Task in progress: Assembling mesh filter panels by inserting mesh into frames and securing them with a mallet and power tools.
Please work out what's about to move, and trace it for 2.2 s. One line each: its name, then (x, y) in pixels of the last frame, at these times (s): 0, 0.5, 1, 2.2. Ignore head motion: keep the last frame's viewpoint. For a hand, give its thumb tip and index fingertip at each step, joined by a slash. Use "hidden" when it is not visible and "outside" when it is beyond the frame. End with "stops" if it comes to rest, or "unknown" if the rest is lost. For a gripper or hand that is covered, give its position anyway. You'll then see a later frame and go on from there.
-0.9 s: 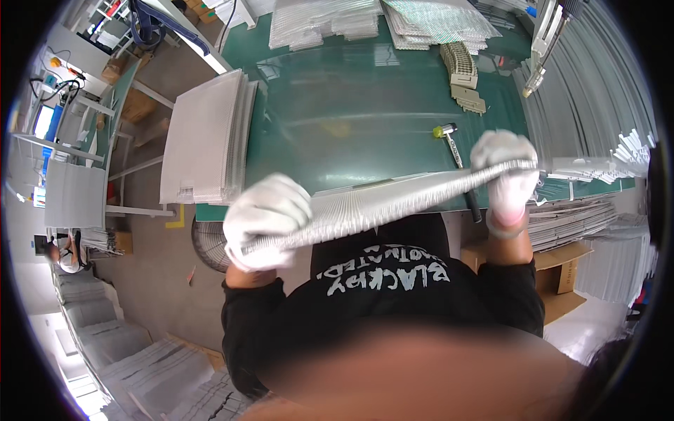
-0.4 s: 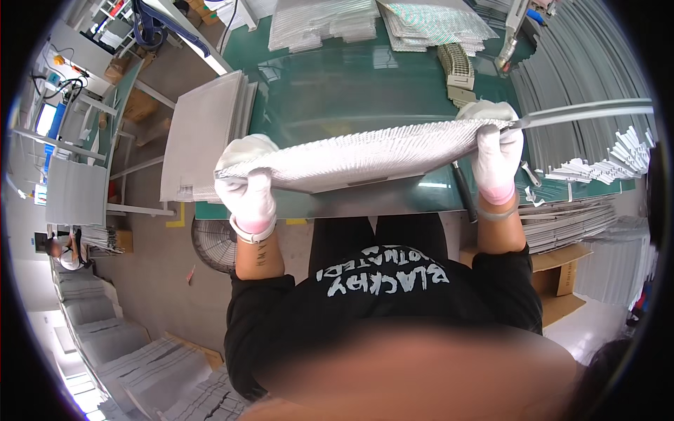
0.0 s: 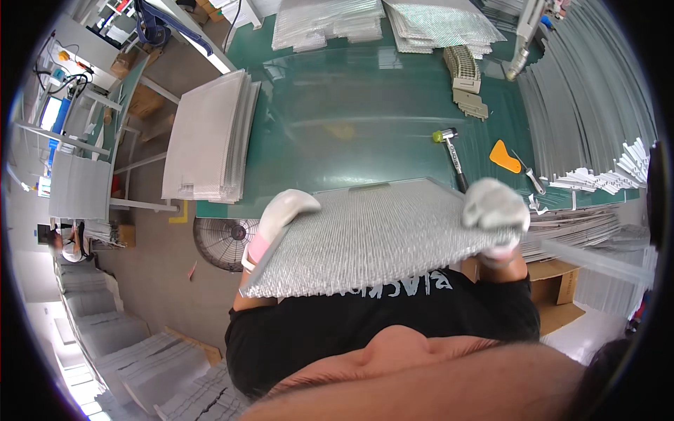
metal mesh filter panel with partly open aluminum frame: (377, 232) (371, 241) (369, 236) (350, 134)
left hand: (310, 216)/(314, 207) (304, 194)/(310, 189) (309, 196)/(312, 191) (250, 127)/(242, 112)
right hand: (487, 248)/(479, 234) (469, 279)/(470, 261) (478, 258)/(470, 243) (451, 98)/(511, 41)

